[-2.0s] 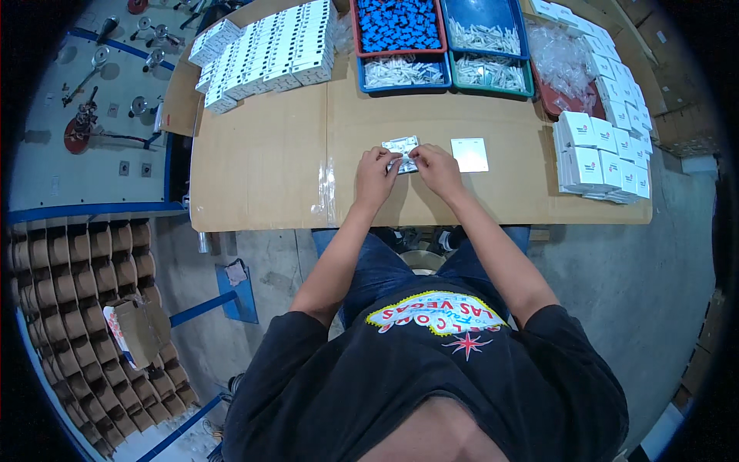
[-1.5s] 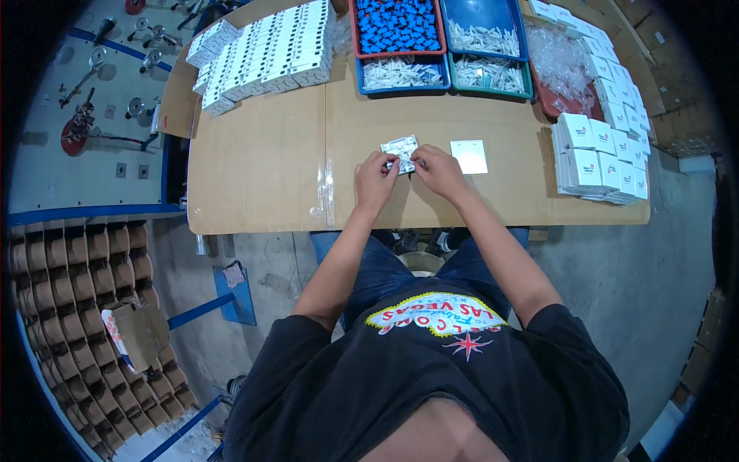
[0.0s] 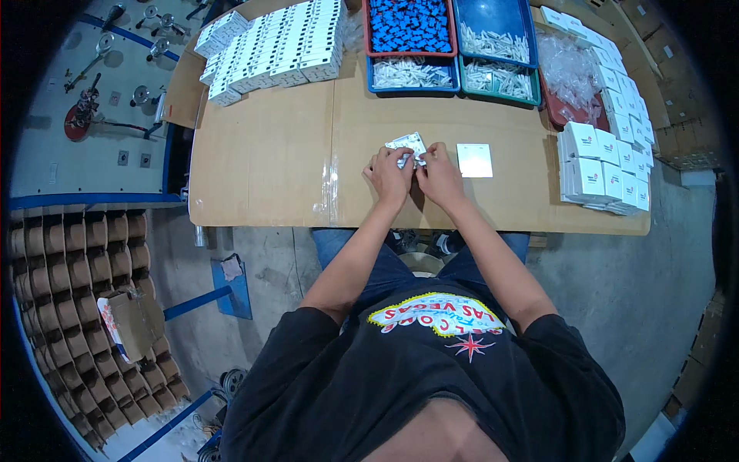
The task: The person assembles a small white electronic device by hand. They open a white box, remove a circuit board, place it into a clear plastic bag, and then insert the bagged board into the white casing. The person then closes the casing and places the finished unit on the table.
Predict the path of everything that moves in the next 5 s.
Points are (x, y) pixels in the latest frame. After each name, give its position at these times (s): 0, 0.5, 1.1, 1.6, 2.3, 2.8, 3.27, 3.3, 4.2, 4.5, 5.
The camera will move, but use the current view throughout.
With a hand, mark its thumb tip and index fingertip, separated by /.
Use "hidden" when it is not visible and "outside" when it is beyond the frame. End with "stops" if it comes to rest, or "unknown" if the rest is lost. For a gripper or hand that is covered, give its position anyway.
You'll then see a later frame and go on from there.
small blue connector: hidden hidden hidden hidden outside (419, 51) (430, 78) (430, 79) (396, 148) stops
left hand: (411, 159)/(407, 153) (408, 166)/(396, 149) (415, 183)/(386, 143) stops
right hand: (421, 167)/(424, 159) (422, 168)/(426, 166) (446, 113)/(447, 113) (445, 14)/(445, 8) (438, 1)/outside (429, 69)/(428, 45) (453, 90)/(425, 72) (452, 90)/(426, 73) (403, 157)/(401, 144) stops

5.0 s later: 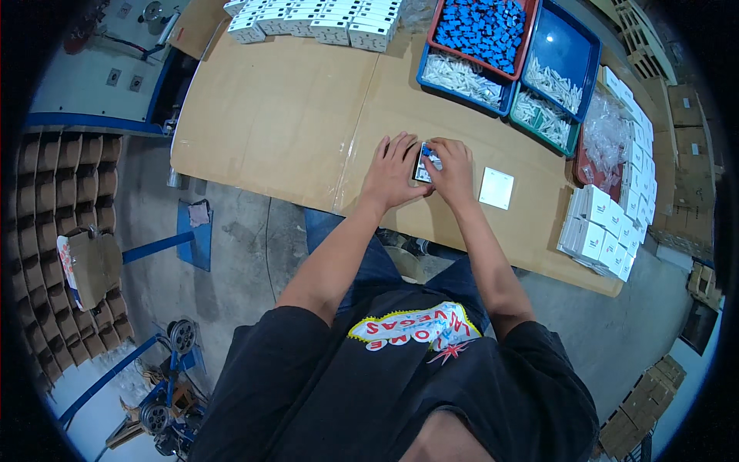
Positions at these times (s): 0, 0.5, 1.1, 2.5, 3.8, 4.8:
white plastic casing base: (427, 164) (430, 162) (433, 163) (447, 213) (446, 216) (446, 221)
white square casing lid with logo: (497, 188) (497, 188) (493, 181) (475, 219) (462, 222) (456, 222)
left hand: (430, 187)/(418, 143) (430, 186)/(417, 141) (429, 182)/(417, 140) (437, 182)/(468, 192) (441, 190)/(463, 195) (419, 164)/(465, 191)
right hand: (426, 160)/(430, 145) (431, 167)/(439, 144) (491, 188)/(510, 182) (450, 231)/(469, 187) (438, 243)/(449, 200) (451, 256)/(453, 201)

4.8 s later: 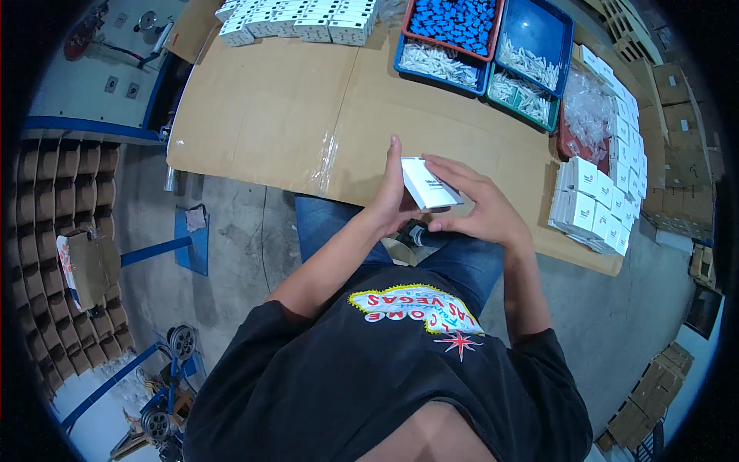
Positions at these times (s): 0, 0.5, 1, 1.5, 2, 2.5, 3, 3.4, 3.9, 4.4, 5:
white square casing lid with logo: (431, 182) (431, 152) (447, 144) (425, 152) (423, 156) (426, 169) (426, 182) (436, 176) (433, 181) stops
small blue connector: hidden (448, 191) (446, 194) (446, 195) (444, 195) (446, 198) (448, 212) (449, 209) (446, 210) (443, 208) hidden
left hand: (394, 137)/(444, 163) (390, 147)/(443, 159) (397, 152)/(443, 167) (396, 153)/(443, 169) (396, 154)/(440, 165) (406, 157)/(441, 166) (416, 169)/(447, 181) (417, 166)/(447, 179) (416, 166)/(444, 180) (414, 163)/(444, 180) (413, 160)/(446, 174)
right hand: (432, 222)/(429, 168) (440, 161)/(427, 147) (452, 137)/(433, 131) (432, 153)/(419, 149) (432, 157)/(418, 152) (430, 166)/(419, 163) (429, 178)/(424, 183) (441, 170)/(430, 173) (437, 177)/(426, 172) (432, 177)/(424, 177) (440, 184)/(428, 166)

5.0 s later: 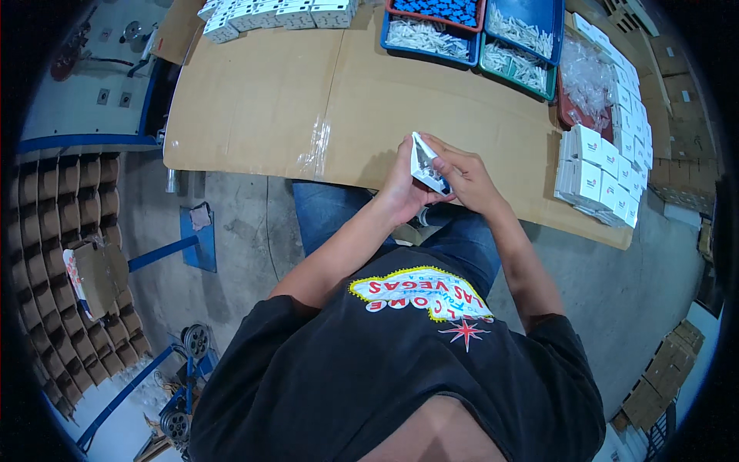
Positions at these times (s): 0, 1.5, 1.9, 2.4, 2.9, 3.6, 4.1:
white square casing lid with logo: (427, 154) (433, 140) (431, 142) (432, 141) (438, 141) (427, 146) (424, 150)
right hand: (437, 158)/(424, 140) (442, 143)/(427, 134) (442, 143)/(427, 134) (443, 141)/(427, 134) (447, 137)/(431, 130) (436, 142)/(421, 138) (433, 149)/(420, 141)

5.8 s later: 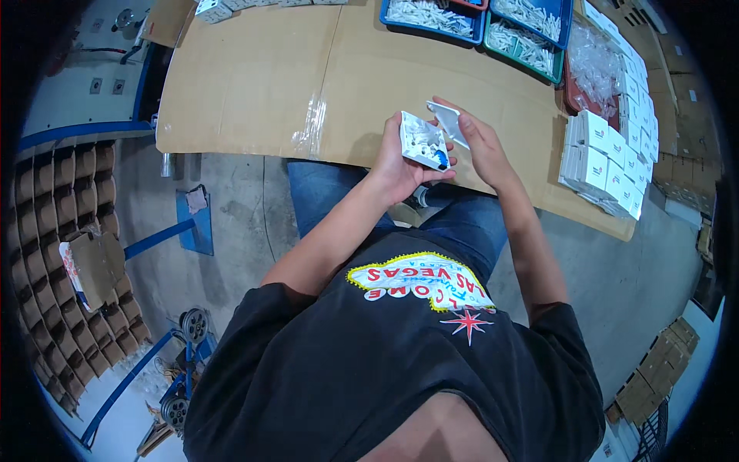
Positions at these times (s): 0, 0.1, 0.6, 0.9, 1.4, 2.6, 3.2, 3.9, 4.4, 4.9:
white plastic casing base: (423, 142) (423, 142) (427, 147) (426, 146) (426, 144) (416, 156) (416, 148) (419, 124) stops
white square casing lid with logo: (448, 121) (445, 120) (428, 120) (425, 123) (426, 124) (413, 139) (425, 145) (433, 128) (442, 134) (445, 132)
left hand: (397, 113)/(441, 127) (399, 113)/(441, 127) (406, 115)/(445, 128) (405, 114)/(443, 126) (402, 113)/(443, 127) (400, 124)/(435, 135) (401, 112)/(435, 125) (435, 148)/(412, 93) (441, 165)/(416, 98) (431, 171)/(417, 96)
right hand: (458, 116)/(436, 103) (455, 116)/(434, 102) (439, 121)/(420, 107) (435, 125)/(417, 111) (438, 122)/(420, 110) (419, 147)/(409, 128) (418, 161)/(410, 121) (425, 178)/(434, 109) (443, 181)/(437, 120) (442, 183)/(444, 114)

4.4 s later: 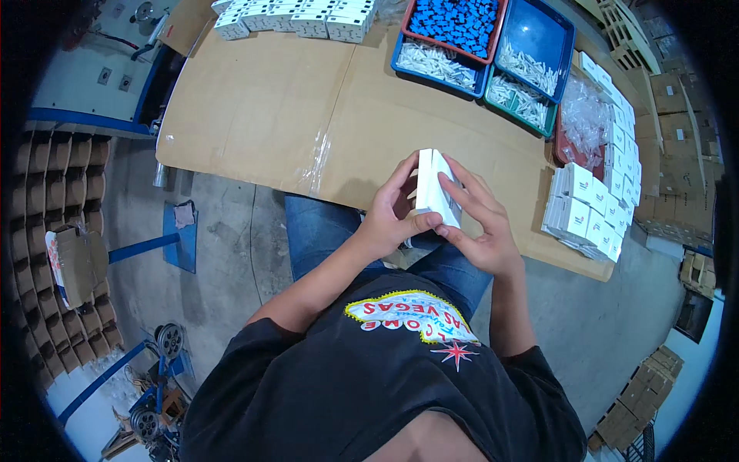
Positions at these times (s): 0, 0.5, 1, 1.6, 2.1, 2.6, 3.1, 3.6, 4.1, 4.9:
white plastic casing base: (425, 186) (425, 185) (421, 183) (406, 178) (399, 174) (427, 195) (435, 208) (432, 208) (443, 211) (450, 201)
white square casing lid with logo: (443, 189) (447, 189) (441, 187) (427, 182) (424, 180) (443, 217) (437, 206) (430, 193) (440, 199) (448, 189)
left hand: (441, 219)/(421, 152) (432, 225)/(423, 150) (437, 221)/(421, 141) (424, 190)/(414, 144) (415, 180)/(408, 146) (438, 214)/(447, 172) (414, 183)/(443, 178) (410, 182)/(435, 193) (424, 187)/(445, 200) (441, 215)/(449, 183)
right hand: (440, 232)/(441, 177) (440, 236)/(448, 174) (435, 235)/(437, 179) (422, 222)/(423, 172) (414, 223)/(416, 174) (458, 185)/(449, 177) (465, 175)/(448, 173) (444, 220)/(440, 178) (453, 217)/(451, 191) (456, 208)/(460, 183)

